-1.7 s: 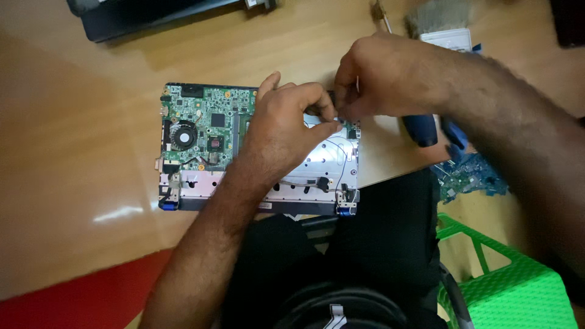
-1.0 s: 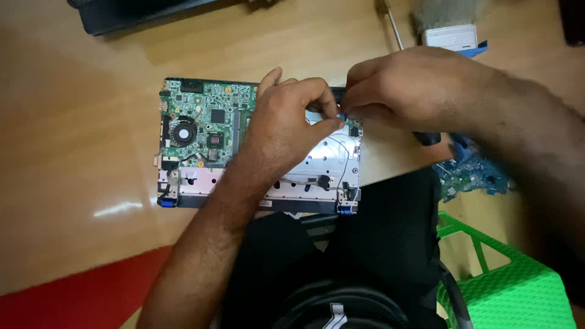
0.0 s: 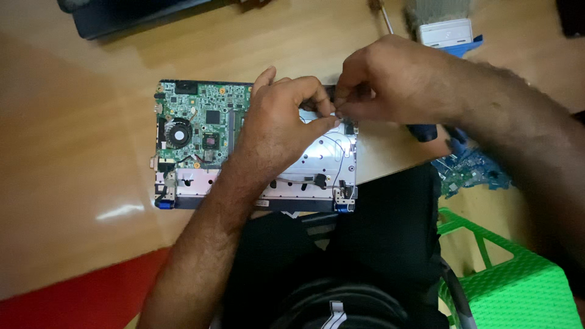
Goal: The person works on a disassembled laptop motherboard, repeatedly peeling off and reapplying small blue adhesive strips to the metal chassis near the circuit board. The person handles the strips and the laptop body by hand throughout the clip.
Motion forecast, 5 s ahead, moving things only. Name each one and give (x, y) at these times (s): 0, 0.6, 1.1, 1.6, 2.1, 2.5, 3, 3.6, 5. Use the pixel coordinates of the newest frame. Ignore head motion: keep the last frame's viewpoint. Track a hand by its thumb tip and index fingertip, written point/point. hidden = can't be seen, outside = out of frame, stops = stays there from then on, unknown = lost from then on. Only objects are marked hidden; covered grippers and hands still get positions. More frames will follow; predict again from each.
right hand: (342, 113)/(343, 107) (352, 116)/(340, 115) (358, 115)/(346, 115) (366, 112)/(341, 110) (347, 119)/(341, 108) (348, 116)/(340, 110) (352, 113)/(335, 105) (354, 115)/(342, 110) (346, 116)/(341, 111)

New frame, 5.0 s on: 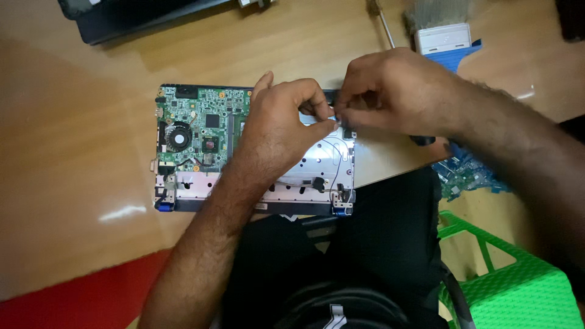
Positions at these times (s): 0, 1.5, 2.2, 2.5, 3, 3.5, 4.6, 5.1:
left hand: (335, 124)/(324, 120) (337, 127)/(323, 120) (338, 129)/(325, 121) (339, 132)/(327, 125) (340, 132)/(327, 126) (340, 133)/(326, 124) (338, 131)/(326, 124) (338, 132)/(339, 114)
right hand: (344, 120)/(339, 115) (343, 116)/(340, 115) (358, 119)/(341, 116) (357, 120)/(338, 119) (354, 122)/(340, 123) (342, 119)/(341, 120) (348, 125)/(331, 93) (344, 108)/(343, 78)

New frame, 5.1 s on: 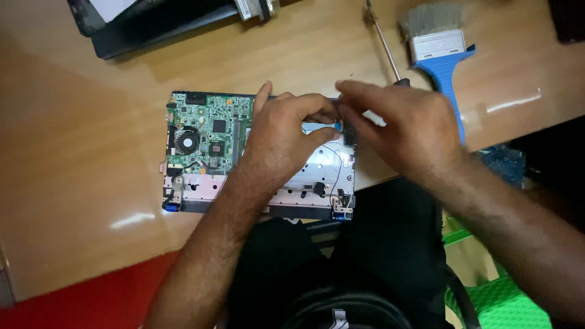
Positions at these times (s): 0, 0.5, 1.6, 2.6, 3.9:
left hand: (338, 135)/(338, 119) (340, 135)/(337, 115) (336, 135)/(326, 111) (336, 137)/(321, 121) (338, 137)/(321, 119)
right hand: (343, 113)/(341, 84) (335, 119)/(334, 71) (347, 139)/(336, 92) (364, 118)/(349, 106) (378, 118)/(361, 105)

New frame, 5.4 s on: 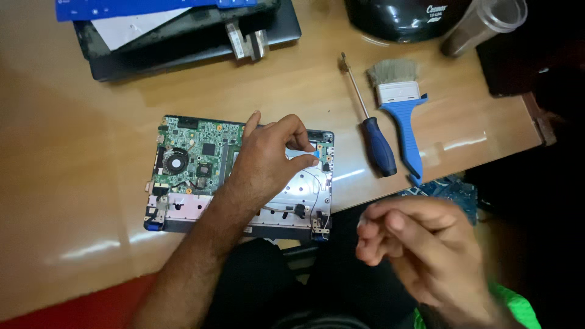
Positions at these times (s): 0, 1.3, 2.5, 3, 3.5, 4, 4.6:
left hand: (317, 162)/(302, 149) (319, 163)/(303, 147) (314, 164)/(305, 151) (308, 163)/(309, 156) (310, 162)/(309, 157) (311, 156)/(310, 160) (316, 160)/(315, 159)
right hand: (388, 220)/(370, 210) (377, 199)/(373, 176) (331, 165)/(325, 150) (333, 162)/(326, 148) (329, 165)/(323, 149) stops

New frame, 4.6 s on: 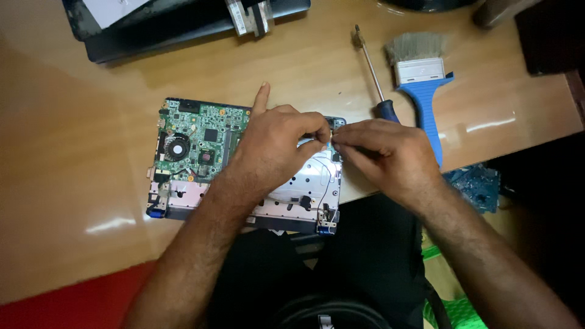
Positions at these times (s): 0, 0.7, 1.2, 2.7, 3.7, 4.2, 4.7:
left hand: (325, 146)/(324, 145) (322, 152)/(321, 139) (321, 143)/(320, 139) outside outside outside (319, 147)/(319, 134)
right hand: (336, 152)/(333, 136) (341, 153)/(336, 137) (343, 147)/(340, 135) outside/(371, 304) outside/(367, 251) (373, 313)/(373, 262) (385, 214)/(384, 199)

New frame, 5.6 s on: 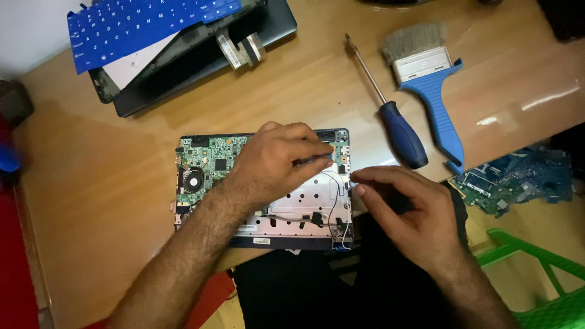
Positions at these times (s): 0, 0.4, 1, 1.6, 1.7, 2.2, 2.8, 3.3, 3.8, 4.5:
right hand: (360, 188)/(354, 177) (359, 182)/(355, 172) stops

